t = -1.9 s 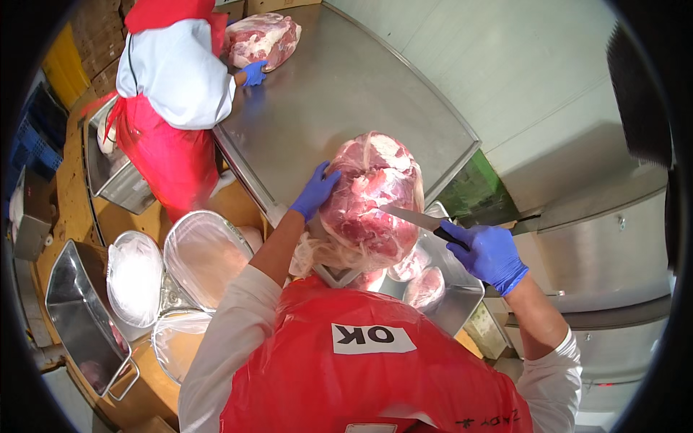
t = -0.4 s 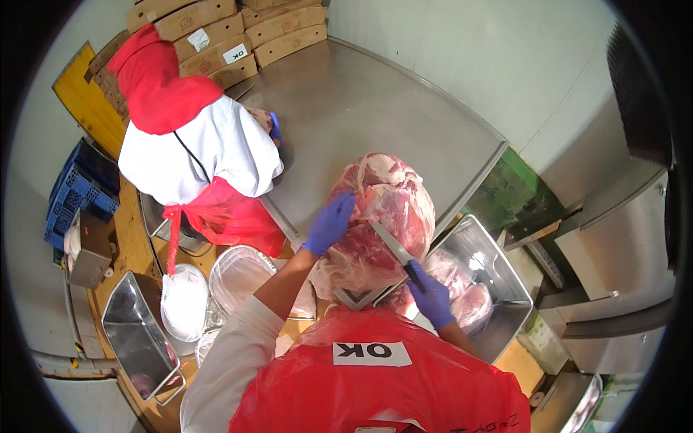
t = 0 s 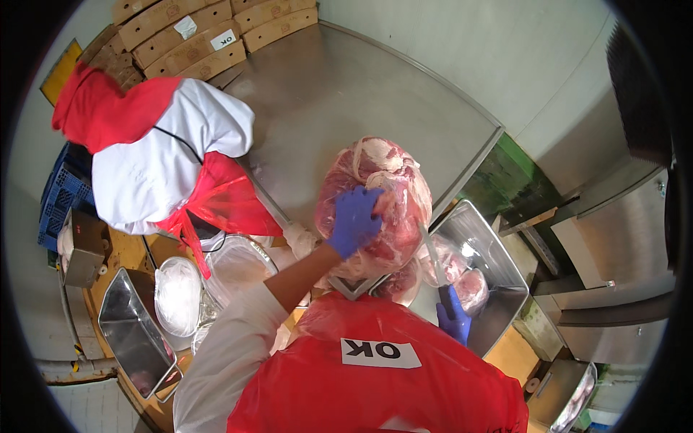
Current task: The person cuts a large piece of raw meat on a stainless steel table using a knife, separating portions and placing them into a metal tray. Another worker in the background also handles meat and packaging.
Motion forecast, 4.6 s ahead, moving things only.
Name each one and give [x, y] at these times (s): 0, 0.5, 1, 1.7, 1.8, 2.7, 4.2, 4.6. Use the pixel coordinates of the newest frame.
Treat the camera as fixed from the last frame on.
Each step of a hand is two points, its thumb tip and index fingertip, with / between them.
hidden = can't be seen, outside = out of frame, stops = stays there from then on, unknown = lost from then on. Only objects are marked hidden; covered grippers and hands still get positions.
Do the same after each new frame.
large piece of raw meat in plastic wrap: [375, 206] [371, 200] [365, 195] [366, 193] [367, 193] [376, 209] [376, 202] [385, 203]
black-handled knife: [439, 273] [439, 222] [403, 177] [431, 224] [428, 225] [438, 261] [416, 222] [418, 244]
left hand: [380, 211]/[382, 192] [394, 229]/[406, 216] [397, 230]/[407, 218] [396, 235]/[407, 224] [396, 235]/[406, 224] [370, 183]/[371, 184] [336, 184]/[339, 178] [339, 180]/[337, 176]
right hand: [438, 306]/[452, 286] [466, 262]/[464, 232] [434, 183]/[423, 171] [443, 249]/[441, 227] [437, 250]/[437, 228] [447, 299]/[455, 277] [435, 248]/[428, 224] [414, 263]/[421, 243]

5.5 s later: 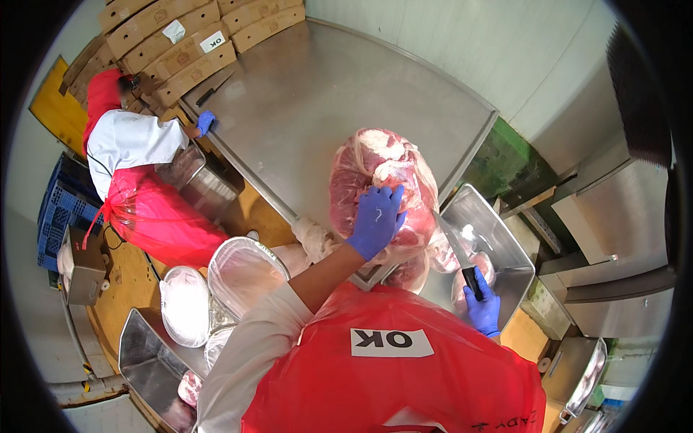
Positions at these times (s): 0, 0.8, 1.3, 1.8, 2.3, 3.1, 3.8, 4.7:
large piece of raw meat in plastic wrap: [382, 195] [383, 197] [386, 194] [386, 192] [385, 179] [375, 162] [367, 164] [370, 167]
black-handled knife: [460, 255] [464, 261] [469, 246] [445, 255] [455, 287] [451, 280] [454, 253] [422, 175]
left hand: [403, 213]/[399, 187] [404, 192]/[383, 163] [401, 211]/[397, 186] [368, 191]/[374, 176] [362, 141]/[358, 128] [367, 180]/[366, 185] [339, 145]/[331, 142] [358, 127]/[342, 117]
right hand: [465, 289]/[477, 267] [466, 295]/[480, 273] [470, 277]/[481, 256] [452, 287]/[458, 266] [458, 316]/[467, 298] [455, 309]/[465, 289] [469, 284]/[471, 261] [463, 194]/[435, 170]

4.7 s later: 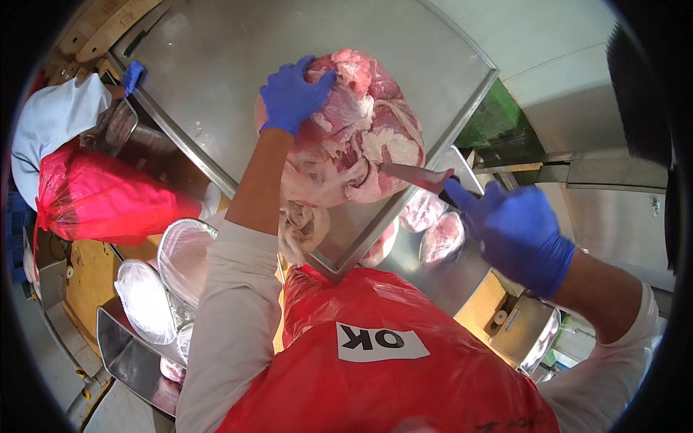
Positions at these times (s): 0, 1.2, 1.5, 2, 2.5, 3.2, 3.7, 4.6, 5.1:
large piece of raw meat in plastic wrap: [344, 130] [335, 115] [330, 117] [333, 121] [335, 119] [344, 134] [332, 129] [334, 128] [342, 131]
black-handled knife: [431, 181] [394, 179] [375, 189] [424, 200] [443, 197] [433, 173] [400, 190] [440, 213] [444, 166]
left hand: [331, 75]/[308, 59] [344, 155]/[331, 156] [348, 166]/[339, 171] [348, 182]/[337, 187] [295, 66]/[273, 58] [304, 76]/[283, 72] [288, 72]/[278, 69] [287, 72]/[283, 70] [308, 70]/[289, 66]
right hand: [482, 221]/[452, 181] [408, 211]/[411, 189] [379, 223]/[387, 201] [435, 238]/[443, 213] [469, 240]/[470, 212] [466, 203]/[450, 171] [418, 223]/[418, 201] [457, 253]/[462, 228] [487, 195]/[475, 170]

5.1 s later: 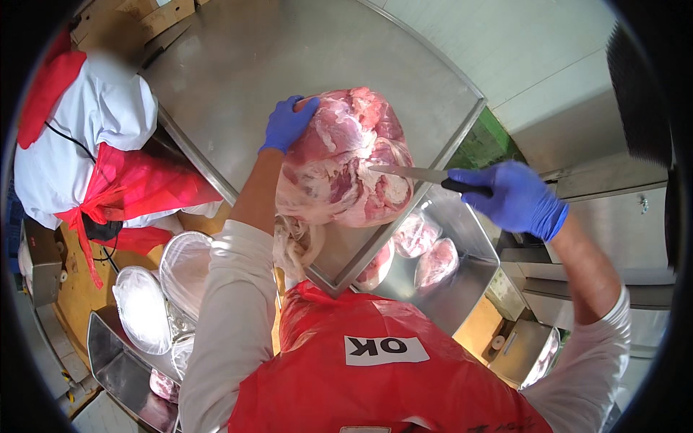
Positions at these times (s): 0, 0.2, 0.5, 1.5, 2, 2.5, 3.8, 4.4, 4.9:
large piece of raw meat in plastic wrap: [344, 158] [348, 161] [350, 166] [341, 172] [348, 173] [352, 177] [341, 175] [355, 176] [358, 178]
black-handled knife: [430, 176] [414, 158] [417, 180] [408, 229] [443, 190] [433, 197] [410, 232] [429, 199] [418, 184]
left hand: [317, 102]/[300, 99] [323, 105]/[305, 102] [329, 108]/[312, 105] [305, 115]/[299, 113] [316, 113]/[307, 111] [319, 117]/[307, 114] [315, 108]/[309, 108] [328, 113]/[313, 110] [335, 115]/[318, 114]
right hand: [468, 197]/[456, 179] [449, 165]/[437, 155] [446, 200]/[436, 180] [420, 265]/[425, 244] [469, 211]/[461, 191] [456, 224]/[447, 201] [425, 273]/[431, 250] [461, 223]/[453, 204] [446, 197]/[439, 185]

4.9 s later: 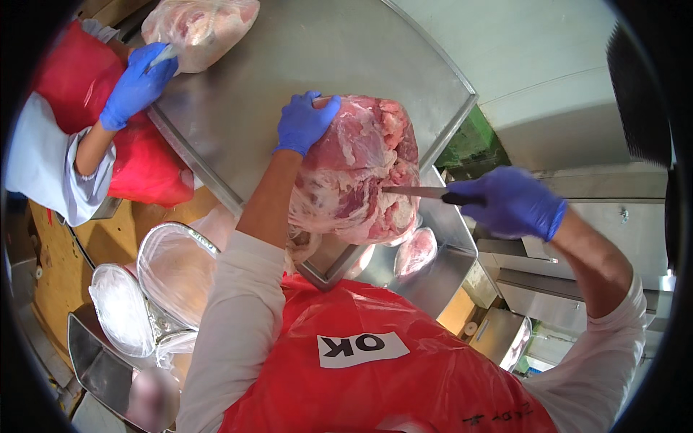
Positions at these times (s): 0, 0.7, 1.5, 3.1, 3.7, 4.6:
large piece of raw meat in plastic wrap: [355, 170] [339, 164] [346, 164] [350, 171] [336, 165] [335, 156]
black-handled knife: [434, 193] [390, 228] [454, 241] [433, 228] [393, 230] [444, 247]
left hand: [336, 100]/[314, 95] [320, 91]/[303, 88] [303, 102]/[292, 100] [302, 109]/[293, 109] [300, 94]/[291, 93] [298, 94]/[284, 96]
right hand: [464, 211]/[455, 196] [398, 265]/[406, 241] [478, 275]/[478, 249] [457, 257]/[451, 228] [402, 258]/[409, 237] [465, 282]/[467, 261]

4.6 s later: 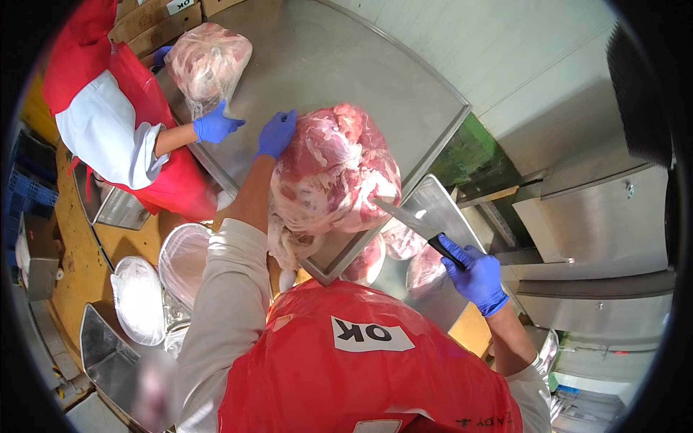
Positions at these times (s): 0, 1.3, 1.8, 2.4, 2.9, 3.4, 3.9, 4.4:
black-handled knife: [422, 231] [376, 235] [387, 231] [412, 246] [413, 254] [407, 250] [408, 232] [398, 224]
left hand: [303, 118]/[294, 121] [294, 120]/[285, 124] [331, 193]/[319, 186] [346, 194]/[342, 201] [347, 171]/[346, 178] [312, 181]/[307, 169] [331, 116]/[317, 105] [328, 121]/[310, 112]
right hand: [448, 265]/[446, 243] [373, 253]/[381, 236] [394, 264]/[401, 242] [419, 281]/[428, 260] [421, 288]/[428, 268] [422, 288]/[424, 267] [436, 272]/[425, 242] [434, 258]/[416, 227]

